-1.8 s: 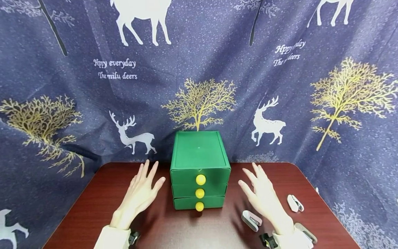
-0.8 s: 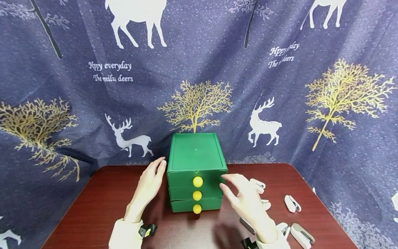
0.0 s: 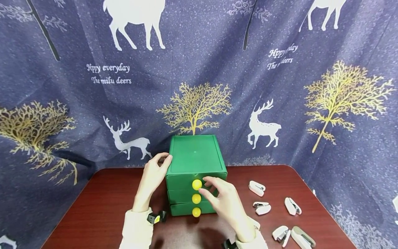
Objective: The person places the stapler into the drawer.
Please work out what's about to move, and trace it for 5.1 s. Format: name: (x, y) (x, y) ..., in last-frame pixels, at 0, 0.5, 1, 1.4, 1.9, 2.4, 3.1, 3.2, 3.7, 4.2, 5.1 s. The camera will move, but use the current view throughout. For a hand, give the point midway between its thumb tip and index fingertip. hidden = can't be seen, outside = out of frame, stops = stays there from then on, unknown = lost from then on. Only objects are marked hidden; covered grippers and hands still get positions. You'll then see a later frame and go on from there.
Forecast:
green drawer with yellow knob: (197, 181) (197, 181) (196, 181) (196, 182) (196, 186) (197, 189) (197, 195) (197, 196) (198, 199) (199, 202) (199, 202)
right hand: (200, 187) (196, 189) (195, 188) (195, 188) (194, 198) (194, 202) (195, 211) (195, 212) (196, 220) (196, 226) (229, 212)

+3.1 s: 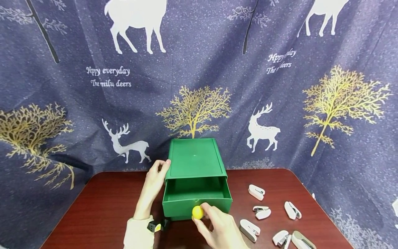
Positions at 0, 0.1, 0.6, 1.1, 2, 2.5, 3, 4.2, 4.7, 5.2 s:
right hand: (196, 215) (196, 216) (197, 225) (196, 231) (230, 217) (250, 208) (275, 218) unknown

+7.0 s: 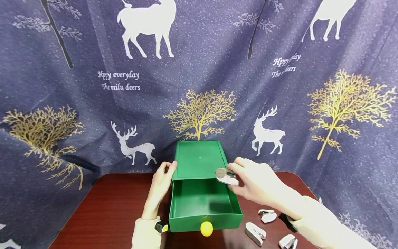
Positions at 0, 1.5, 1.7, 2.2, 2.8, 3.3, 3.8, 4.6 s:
gray and white stapler: (227, 176) (188, 193) (184, 194) (184, 198) (180, 200) (183, 201) stops
right hand: (230, 178) (193, 198) (190, 200) (187, 203) (183, 206) (186, 206) (196, 191) (252, 192)

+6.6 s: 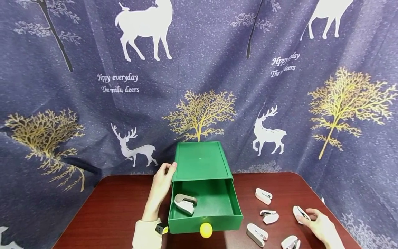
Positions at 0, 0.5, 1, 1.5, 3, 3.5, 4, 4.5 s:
small white stapler: (302, 215) (302, 214) (304, 215) (305, 207) (280, 186) (266, 186) (250, 190) (242, 191)
right hand: (303, 215) (301, 217) (304, 218) (304, 210) (278, 188) (264, 188) (250, 194) (241, 195)

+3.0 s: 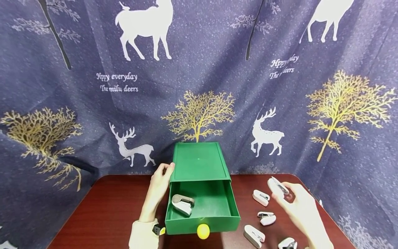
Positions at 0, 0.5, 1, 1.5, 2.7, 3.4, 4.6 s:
small white stapler: (278, 187) (264, 187) (248, 191) (240, 192) (204, 192) (203, 199) (201, 198)
right hand: (275, 189) (262, 190) (248, 195) (239, 196) (203, 196) (204, 205) (197, 196)

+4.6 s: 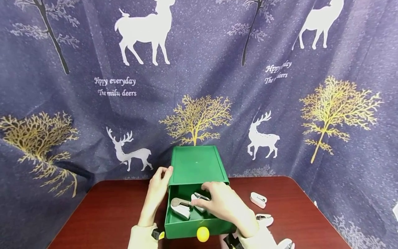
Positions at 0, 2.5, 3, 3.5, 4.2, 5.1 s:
small white stapler: (286, 245) (286, 245) hidden hidden (266, 202) (219, 195)

